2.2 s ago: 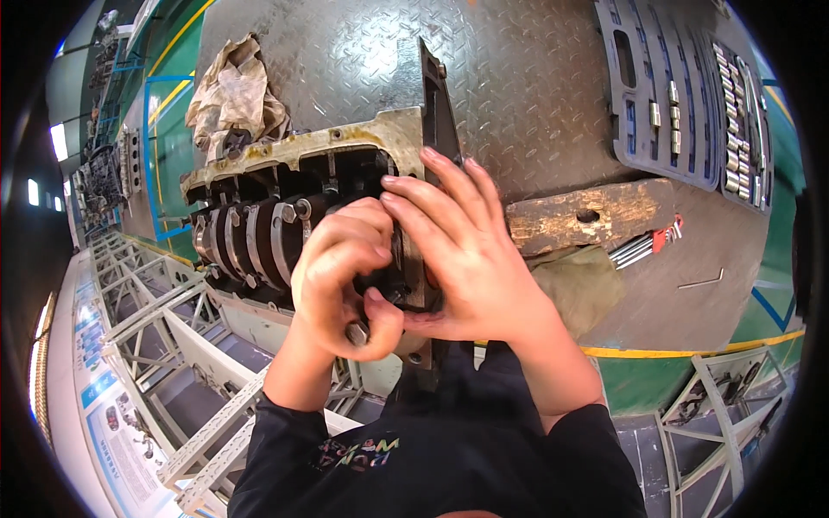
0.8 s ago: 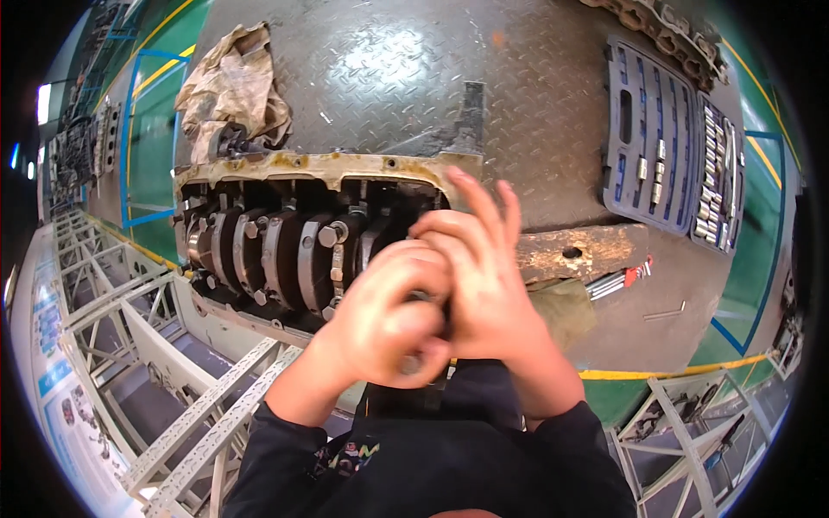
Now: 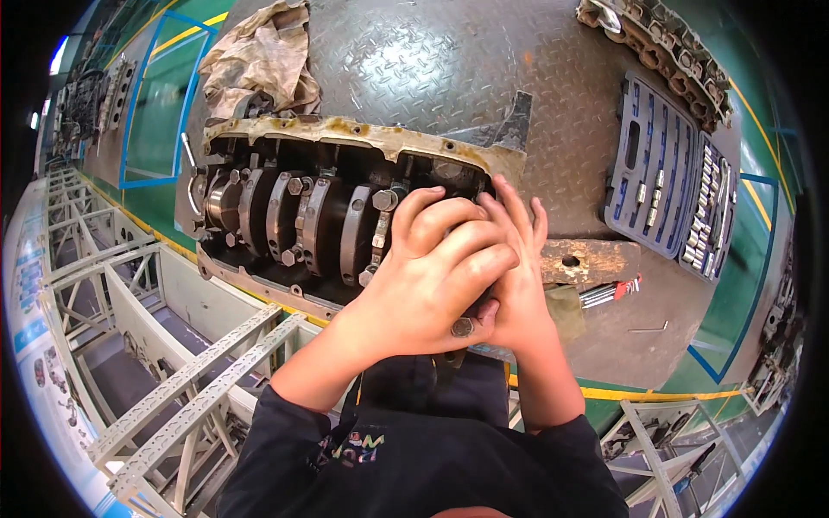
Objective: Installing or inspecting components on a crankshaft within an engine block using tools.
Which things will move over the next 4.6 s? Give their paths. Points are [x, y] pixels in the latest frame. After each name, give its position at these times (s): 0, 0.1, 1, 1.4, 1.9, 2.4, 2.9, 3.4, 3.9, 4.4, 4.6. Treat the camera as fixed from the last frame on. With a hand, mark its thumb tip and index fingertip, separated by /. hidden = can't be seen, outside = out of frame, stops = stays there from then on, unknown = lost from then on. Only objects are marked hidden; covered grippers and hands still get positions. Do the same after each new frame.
long hex-head bearing cap bolt: [462, 328] [456, 328] [469, 345] [461, 329] [474, 351] [501, 342] [468, 270] [473, 248] [496, 243] [479, 237] [481, 246]
long hex-head bearing cap bolt: hidden hidden hidden [484, 263] [513, 288] [543, 274] [493, 211] [500, 199] [506, 197] [492, 185] [500, 198]
left hand: [489, 303]/[504, 262] [486, 312]/[506, 265] [480, 328]/[520, 253] [455, 308]/[460, 251] [447, 367]/[464, 265] [460, 347]/[442, 309] [459, 278]/[444, 269] [480, 279]/[446, 279] [492, 282]/[463, 282] [501, 283]/[458, 280] [487, 278]/[449, 280]
right hand: [452, 286]/[475, 205] [442, 297]/[466, 210] [447, 332]/[453, 245] [456, 289]/[463, 250] [465, 306]/[490, 280] [470, 313]/[517, 270] [450, 270]/[476, 221] [445, 252]/[478, 214] [464, 241]/[487, 209] [455, 240]/[479, 200] [457, 248]/[482, 210]

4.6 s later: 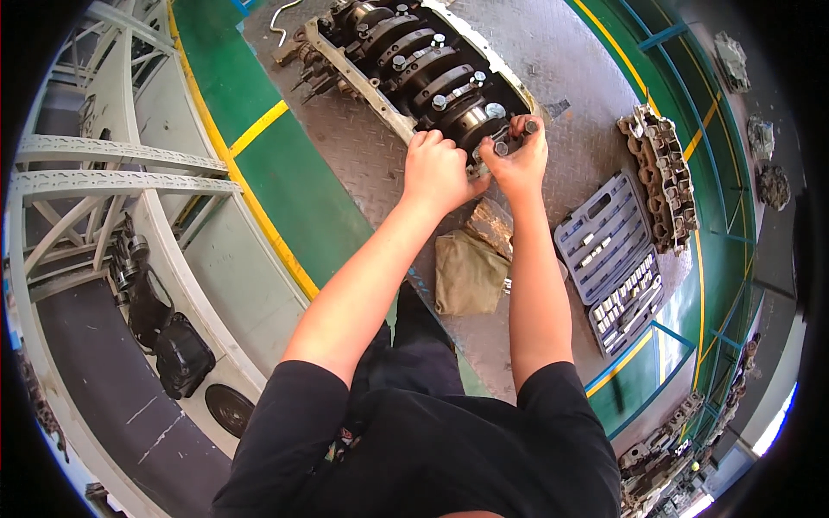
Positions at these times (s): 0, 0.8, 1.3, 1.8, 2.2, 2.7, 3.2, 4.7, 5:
long hex-head bearing cap bolt: [500, 148] [485, 99] hidden hidden hidden [481, 183] [509, 197] [482, 190] [504, 184]
long hex-head bearing cap bolt: [531, 127] hidden hidden hidden hidden [505, 168] [519, 179] [513, 163] [535, 167]
left hand: [482, 178]/[457, 163] [493, 160]/[467, 151] [477, 160]/[443, 153] [430, 167]/[414, 148] [424, 178]/[411, 153] [452, 205]/[449, 182] [502, 173]/[480, 218] [444, 188]/[473, 242] [481, 163]/[508, 197]
right hand: [486, 139]/[516, 127] [485, 109]/[525, 95] [457, 109]/[503, 92] [443, 139]/[479, 109] [446, 146]/[479, 117] [469, 165]/[500, 153] [496, 200]/[512, 161] [500, 152]/[483, 168] [522, 161]/[503, 170]

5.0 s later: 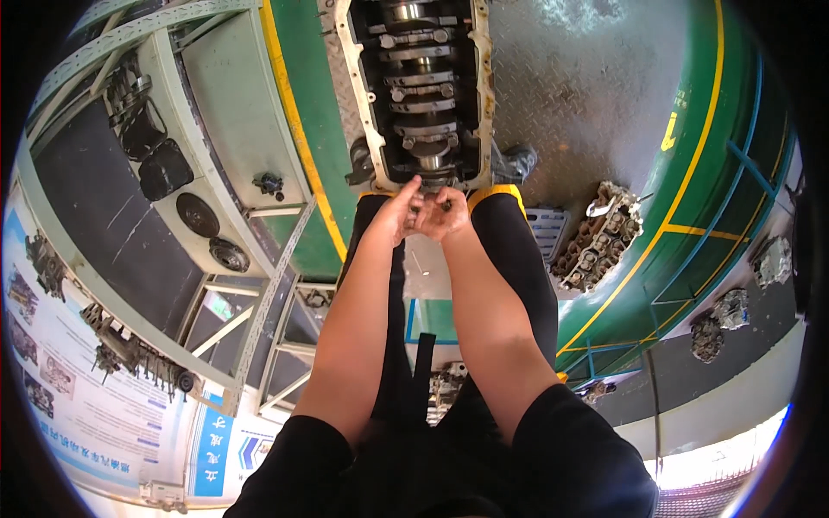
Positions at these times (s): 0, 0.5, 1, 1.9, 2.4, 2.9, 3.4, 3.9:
long hex-head bearing cap bolt: [417, 202] [416, 216] [415, 231] [417, 194] [414, 199] [407, 185] hidden hidden
long hex-head bearing cap bolt: [446, 205] [448, 219] [450, 234] [451, 198] [459, 188] [458, 182] hidden hidden
left hand: [416, 176]/[423, 200] [450, 180]/[418, 168] [386, 215]/[398, 225] [386, 212]/[393, 217] [418, 199]/[414, 197] [420, 180]/[414, 178] [415, 98]/[393, 95] [409, 104]/[395, 115]
right hand: [442, 194]/[426, 191] [440, 173]/[411, 167] [444, 228]/[418, 224] [446, 184]/[423, 186] [447, 189]/[450, 199] [454, 185]/[475, 174] [440, 92]/[458, 98] [430, 102]/[450, 114]

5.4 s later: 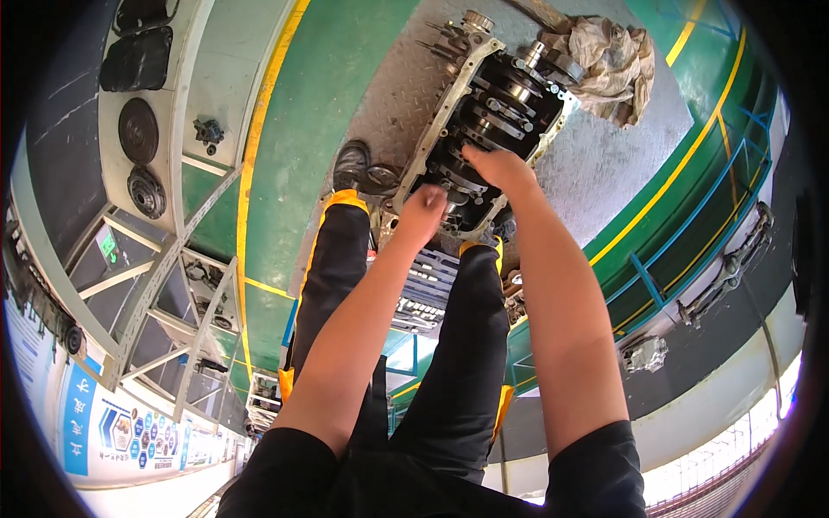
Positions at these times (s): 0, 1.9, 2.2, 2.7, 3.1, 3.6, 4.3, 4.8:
long hex-head bearing cap bolt: [469, 154] [482, 168] [489, 165] [488, 166] [489, 168] [491, 162] [486, 164] [494, 182]
left hand: [441, 197]/[446, 196] [467, 159]/[468, 158] [460, 155]/[458, 149] [461, 158]/[458, 153] [457, 155]/[457, 151] [459, 159]/[461, 152] [396, 179]/[381, 171] [436, 159]/[424, 152]
right hand: [467, 147]/[491, 159] [482, 168]/[476, 168] [492, 165]/[483, 166] [482, 165]/[484, 167] [486, 156]/[462, 165] [495, 155]/[466, 137] [488, 155]/[471, 157] [499, 171]/[472, 159]

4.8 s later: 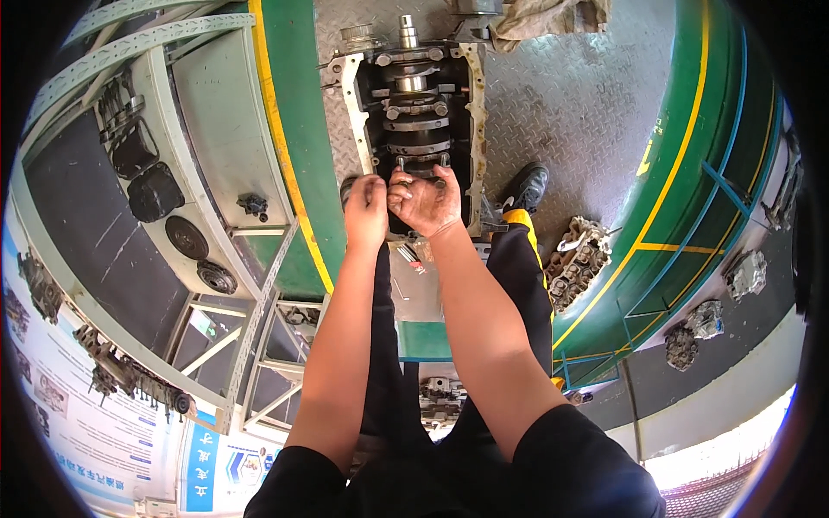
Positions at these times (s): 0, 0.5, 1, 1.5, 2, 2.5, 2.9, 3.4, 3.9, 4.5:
long hex-head bearing cap bolt: [438, 179] [425, 164] [421, 163] [424, 166] [429, 176] [427, 187] [435, 170] [446, 155] stops
left hand: [381, 182]/[373, 179] [340, 168]/[342, 169] [352, 209]/[353, 213] [352, 208]/[355, 210] [340, 210]/[345, 207] [363, 214]/[370, 216] [365, 204]/[372, 202] [405, 172]/[397, 158] [402, 166]/[399, 158] [399, 119]/[382, 109]
right hand: [437, 166]/[403, 170] [422, 154]/[401, 164] [415, 152]/[396, 162] [423, 156]/[405, 170] [428, 169]/[401, 173] [433, 174]/[399, 184] [440, 150]/[400, 165] [442, 151]/[442, 163] [433, 151]/[444, 158] [431, 112]/[450, 108]

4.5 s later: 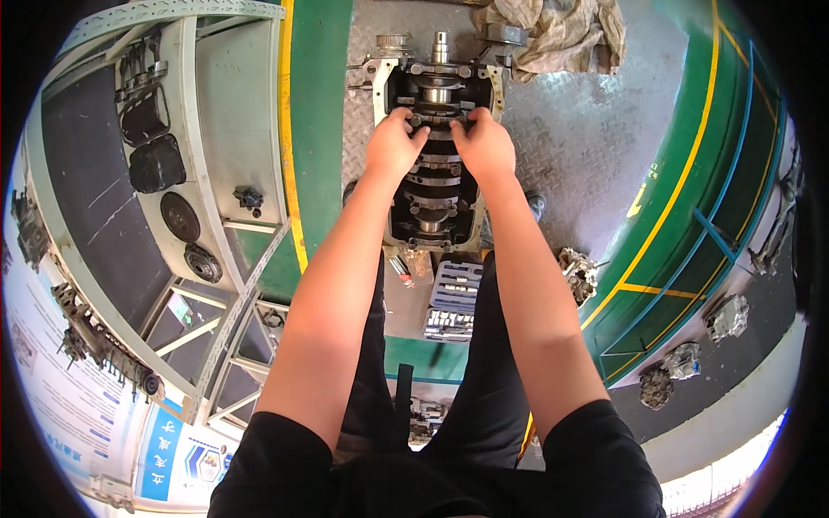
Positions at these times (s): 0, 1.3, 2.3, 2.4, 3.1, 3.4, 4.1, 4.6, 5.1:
left hand: [421, 128]/[407, 117] [421, 119]/[410, 116] [419, 122]/[409, 114] [418, 120]/[416, 108] [417, 117]/[400, 121] [420, 114]/[402, 124] [419, 111]/[406, 117] [414, 107]/[399, 126] [410, 114]/[405, 138]
right hand: [453, 127]/[470, 126] [455, 124]/[468, 126] [456, 131]/[456, 118] [450, 130]/[450, 119] [455, 130]/[457, 117] [455, 130]/[458, 118] unknown

